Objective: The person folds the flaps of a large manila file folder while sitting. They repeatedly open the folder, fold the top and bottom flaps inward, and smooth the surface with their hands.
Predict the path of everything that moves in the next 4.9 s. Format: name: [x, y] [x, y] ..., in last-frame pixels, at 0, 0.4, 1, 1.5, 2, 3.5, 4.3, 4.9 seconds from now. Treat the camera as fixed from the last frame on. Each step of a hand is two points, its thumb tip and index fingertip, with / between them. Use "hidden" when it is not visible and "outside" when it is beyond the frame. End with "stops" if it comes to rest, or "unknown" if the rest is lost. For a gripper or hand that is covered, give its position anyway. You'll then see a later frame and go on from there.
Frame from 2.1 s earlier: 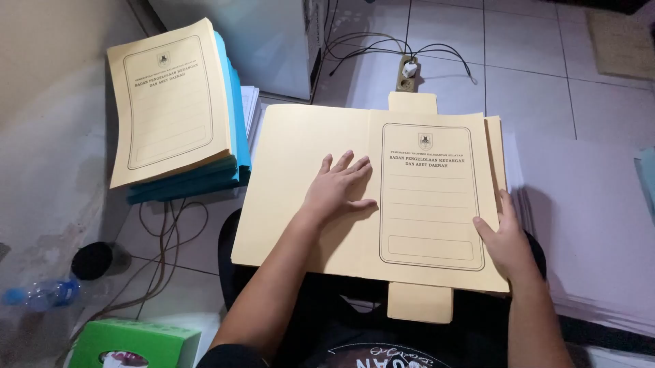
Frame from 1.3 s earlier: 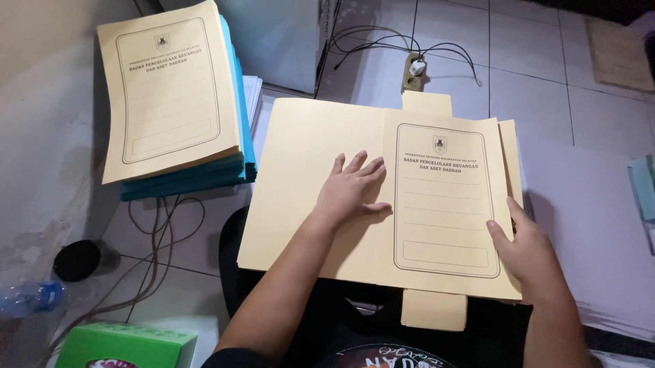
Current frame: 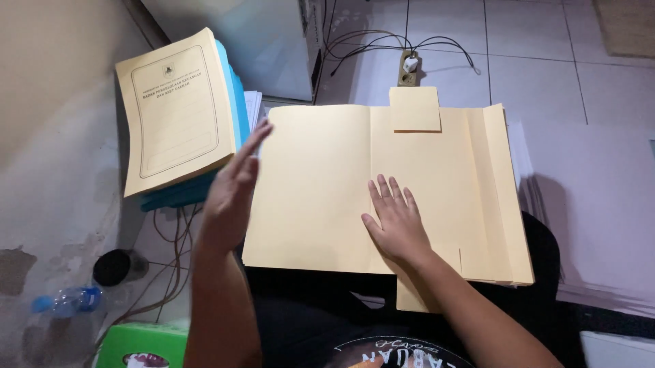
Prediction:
left hand: [254, 158]/[271, 127] [383, 145]/[382, 126] [385, 149]/[386, 129] [397, 153]/[388, 127] [397, 150]/[386, 124] [391, 148]/[383, 124] stops
right hand: [362, 216]/[369, 185] [366, 211]/[372, 189] [447, 193]/[469, 172] [463, 179]/[482, 154] [462, 138]/[474, 116] [396, 160]/[412, 137] [386, 112]/[404, 105] [462, 184]/[482, 159]

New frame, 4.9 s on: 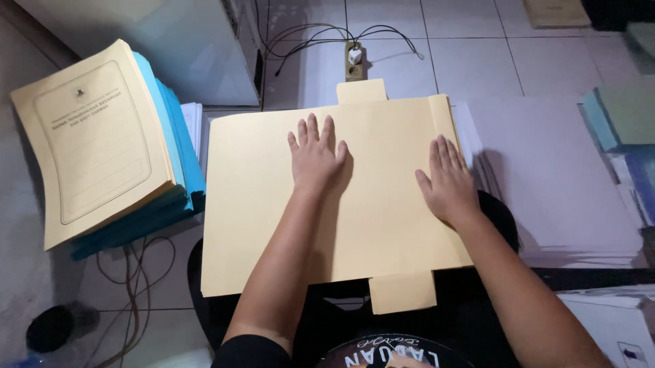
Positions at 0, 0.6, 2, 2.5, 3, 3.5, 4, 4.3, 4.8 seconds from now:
left hand: [343, 144]/[329, 119] [347, 150]/[337, 125] [339, 114]/[319, 96] [358, 135]/[345, 112] [334, 154]/[324, 129] [332, 150]/[322, 126] [333, 148]/[323, 125] [339, 130]/[322, 110] [364, 195]/[352, 166]
right hand: [418, 173]/[434, 145] [410, 144]/[424, 118] [405, 146]/[425, 122] [403, 145]/[426, 121] [334, 131]/[345, 103] [371, 108]/[383, 93] [406, 172]/[424, 146] [397, 191]/[416, 161] [399, 186]/[420, 157]

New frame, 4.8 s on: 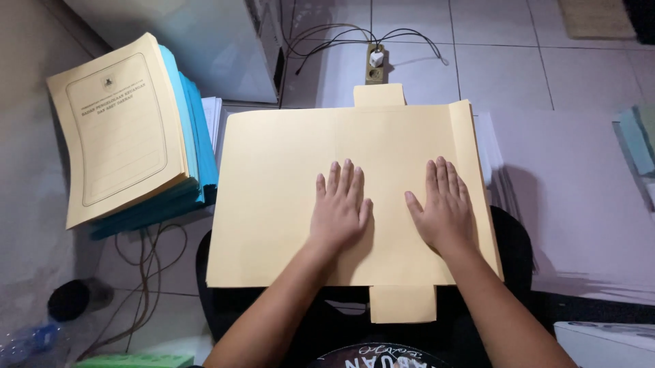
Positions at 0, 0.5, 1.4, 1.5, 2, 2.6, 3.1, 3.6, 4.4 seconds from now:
manila file folder with printed cover: [119, 130] [119, 130] [119, 129] [119, 129] [136, 152] [329, 191] [401, 200] [404, 198] [408, 189]
left hand: [369, 201]/[360, 170] [320, 235]/[319, 225] [185, 171]/[168, 163] [183, 169]/[171, 164] [218, 199]/[195, 173] [397, 295]/[394, 277] [337, 193]/[336, 167] [339, 199]/[339, 169] [340, 189]/[344, 167]
right hand: [406, 194]/[431, 167] [304, 204]/[317, 168] [262, 202]/[273, 165] [262, 203]/[273, 166] [263, 203]/[274, 167] [376, 206]/[370, 183] [441, 219]/[447, 191] [449, 213]/[456, 183] [472, 174]/[443, 170]

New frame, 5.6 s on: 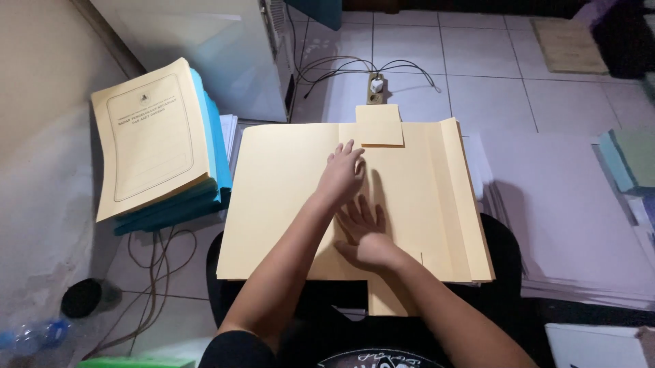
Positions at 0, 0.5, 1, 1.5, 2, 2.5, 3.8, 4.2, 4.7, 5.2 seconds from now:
left hand: [363, 166]/[363, 152] [355, 163]/[352, 143] [362, 168]/[350, 144] [367, 165]/[351, 142] [359, 162]/[350, 142] [359, 163]/[351, 143] [355, 163]/[349, 142] [369, 165]/[362, 149] [359, 156]/[351, 133] [350, 152]/[342, 131]
right hand: [334, 244]/[334, 207] [391, 219]/[410, 191] [429, 231]/[440, 205] [415, 136]/[424, 119] [424, 210]/[434, 184] [417, 152]/[427, 132] [394, 310]/[395, 227] [369, 247]/[369, 209] [356, 138]/[364, 123] [379, 131]/[386, 112]

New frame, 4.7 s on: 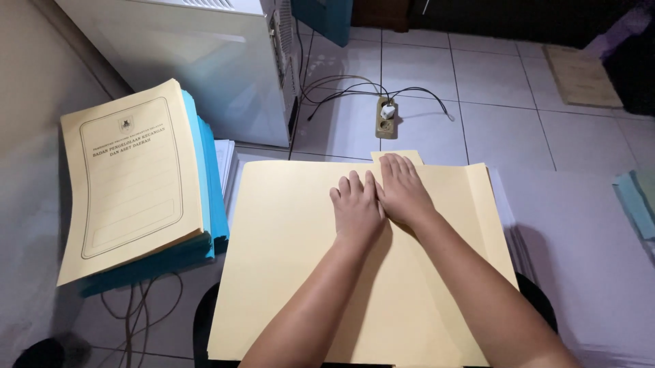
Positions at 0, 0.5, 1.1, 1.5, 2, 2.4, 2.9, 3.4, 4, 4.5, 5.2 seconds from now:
left hand: [376, 201]/[367, 174] [365, 195]/[356, 171] [381, 198]/[364, 172] [389, 202]/[365, 171] [384, 196]/[358, 170] [380, 197]/[355, 171] [371, 194]/[356, 170] [368, 189]/[355, 167] stops
right hand: [373, 181]/[380, 162] [400, 175]/[408, 152] [460, 290]/[468, 258] [446, 195]/[455, 175] [449, 235]/[462, 209] [434, 259]/[447, 231] [377, 169]/[383, 159] [432, 173]/[443, 157] [436, 335]/[447, 295] [448, 287]/[472, 251] [368, 178]/[378, 161]

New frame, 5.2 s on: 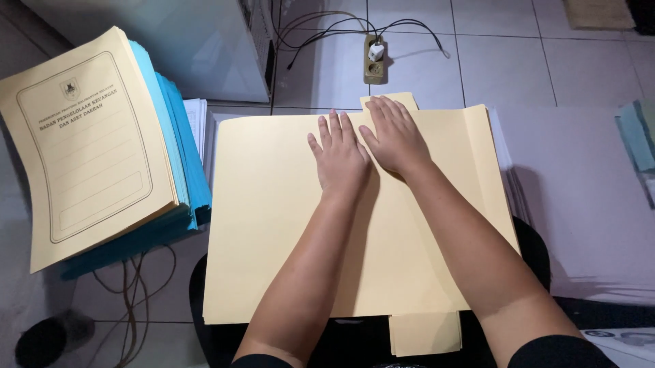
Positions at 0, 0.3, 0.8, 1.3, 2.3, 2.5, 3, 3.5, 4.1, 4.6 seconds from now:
left hand: [357, 142]/[344, 116] [356, 140]/[344, 116] [356, 140]/[344, 118] [357, 142]/[345, 117] [360, 151]/[352, 126] [375, 237]/[363, 204] [375, 192]/[357, 163] [360, 108]/[339, 82] [373, 241]/[363, 207] [374, 195]/[359, 164]
right hand: [358, 127]/[368, 107] [431, 134]/[449, 112] [457, 261]/[472, 226] [426, 132]/[457, 107] [441, 179]/[462, 154] [438, 176]/[461, 151] [438, 178]/[462, 152] [442, 176]/[466, 147] [437, 179]/[462, 151] [417, 310]/[419, 250]

